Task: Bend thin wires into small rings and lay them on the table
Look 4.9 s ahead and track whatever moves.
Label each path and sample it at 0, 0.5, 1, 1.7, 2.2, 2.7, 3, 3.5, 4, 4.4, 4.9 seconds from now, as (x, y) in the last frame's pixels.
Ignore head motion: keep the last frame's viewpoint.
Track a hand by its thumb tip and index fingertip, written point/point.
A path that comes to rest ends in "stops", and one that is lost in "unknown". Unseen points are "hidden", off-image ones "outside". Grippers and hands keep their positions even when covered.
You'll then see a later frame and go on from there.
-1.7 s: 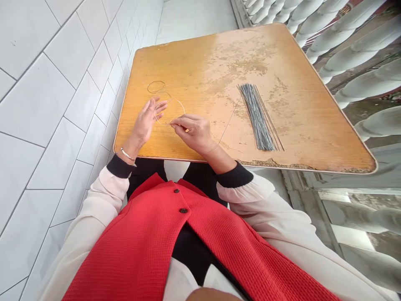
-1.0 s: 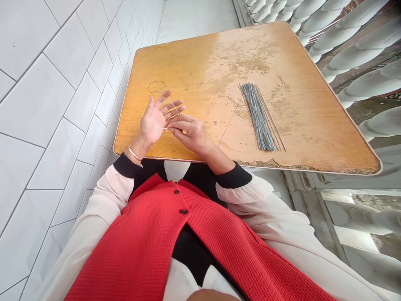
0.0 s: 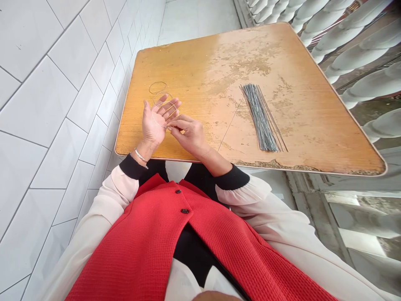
thin silver wire: (167, 113) (166, 113) (166, 113) (171, 101) (170, 101) (164, 99) (163, 100) (163, 106) (165, 104) (165, 98) (168, 92)
left hand: (143, 98)/(171, 97) (145, 96)/(168, 99) (142, 98)/(164, 100) (155, 107)/(156, 114) (158, 110)/(160, 115) (155, 97)/(156, 98) (154, 98)/(155, 102) (167, 94)/(166, 101) (166, 92)/(168, 91) (156, 94)/(160, 101) (173, 105)/(169, 108)
right hand: (171, 127)/(164, 130) (171, 126)/(165, 131) (171, 125)/(165, 130) (195, 103)/(189, 102) (179, 105)/(181, 111) (174, 98)/(175, 97) (172, 98)/(173, 98) (172, 100)/(169, 104) (171, 98)/(171, 100) stops

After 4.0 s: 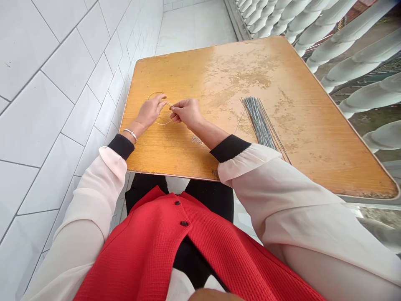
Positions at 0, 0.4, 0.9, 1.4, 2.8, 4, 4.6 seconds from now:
thin silver wire: (164, 115) (164, 109) (167, 103) (167, 105) (164, 114) (165, 119) (167, 115)
left hand: (165, 102)/(166, 101) (155, 105)/(158, 111) (172, 116)/(168, 119) (167, 117)/(168, 122) (159, 116)/(158, 120) (160, 110)/(159, 114) (155, 106)/(155, 110)

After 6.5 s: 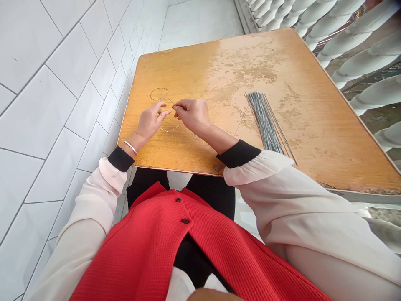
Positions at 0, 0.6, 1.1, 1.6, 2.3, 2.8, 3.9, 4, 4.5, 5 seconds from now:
thin silver wire: (169, 120) (168, 117) (167, 120) (166, 119) (169, 120) (169, 103) (173, 98) (171, 99) (165, 103) (164, 106)
left hand: (169, 111)/(167, 107) (162, 106)/(162, 110) (165, 110)/(166, 111) (163, 109)/(164, 110) (169, 107)/(169, 110) (155, 107)/(157, 106) (164, 99)/(165, 99) (159, 98)/(159, 97) (152, 97)/(153, 97) (159, 112)/(160, 113)
right hand: (173, 105)/(170, 113) (174, 104)/(170, 110) (172, 107)/(166, 112) (172, 110)/(166, 104) (169, 109)/(171, 113) (178, 102)/(184, 105) (181, 98)/(180, 102) (181, 100)/(182, 103) (181, 104)/(178, 105) (174, 110)/(171, 112)

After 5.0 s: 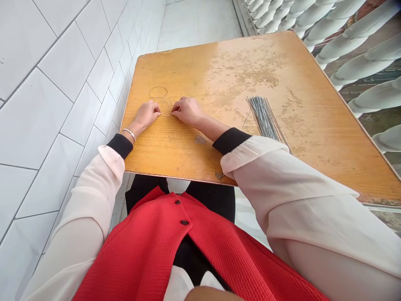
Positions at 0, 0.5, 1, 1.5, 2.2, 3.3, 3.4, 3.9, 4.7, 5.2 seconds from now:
thin silver wire: hidden hidden hidden (205, 155) (186, 123) (165, 86) (166, 85) (166, 93) (166, 88) (164, 91)
left hand: (158, 114)/(158, 115) (149, 98)/(150, 100) (176, 134)/(179, 136) (188, 147)/(202, 141) (159, 118)/(163, 125) (145, 91)/(144, 100) (145, 93)/(146, 101) (136, 100)/(143, 100) (151, 98)/(156, 99) (152, 103)/(154, 105)
right hand: (173, 113)/(170, 114) (257, 87)/(253, 91) (233, 137)/(225, 136) (219, 180)/(204, 163) (208, 124)/(201, 130) (185, 98)/(186, 100) (187, 97)/(187, 99) (192, 103)/(188, 106) (178, 102)/(179, 104) (173, 106)/(175, 106)

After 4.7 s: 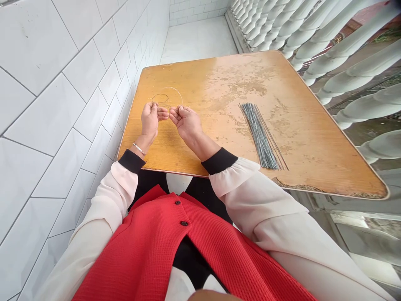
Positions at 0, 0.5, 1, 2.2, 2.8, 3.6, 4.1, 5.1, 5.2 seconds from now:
thin silver wire: (169, 94) (166, 96) (166, 99) (171, 103) (171, 118) (178, 125) (183, 118) (175, 134) (175, 133)
left hand: (155, 102)/(159, 104) (156, 107)/(157, 109) (153, 107)/(156, 109) (153, 118)/(156, 121) (155, 122)/(158, 125) (171, 128)/(170, 126) (171, 135)/(172, 133) (171, 133)/(167, 137) (170, 133)/(168, 137)
right hand: (179, 107)/(179, 108) (174, 110)/(176, 110) (174, 111)/(175, 111) (196, 109)/(186, 98) (183, 136)/(182, 137) (187, 129)/(182, 129) (185, 129)/(180, 132) (180, 134)/(175, 137) (181, 134)/(175, 137)

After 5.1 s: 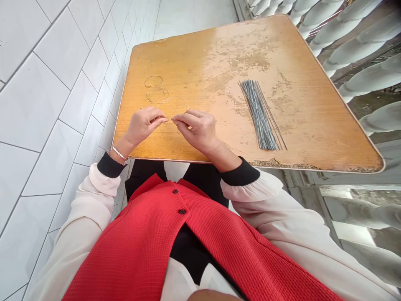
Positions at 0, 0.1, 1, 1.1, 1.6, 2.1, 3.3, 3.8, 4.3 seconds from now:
thin silver wire: (170, 120) (170, 119) (170, 123) (170, 125) (155, 128) (157, 127) (165, 111) (161, 98) (160, 97)
left hand: (166, 119)/(162, 124) (165, 119)/(163, 124) (168, 123)/(163, 127) (166, 123)/(161, 127) (153, 123)/(142, 104) (156, 139)/(161, 111) (157, 135)/(161, 113) (158, 137)/(164, 111) (159, 130)/(160, 132)
right hand: (176, 120)/(170, 124) (177, 120)/(170, 123) (174, 122)/(169, 122) (178, 119)/(172, 116) (170, 130)/(165, 112) (163, 130)/(158, 119) (174, 120)/(168, 109) (170, 116)/(166, 101) (174, 125)/(172, 130)

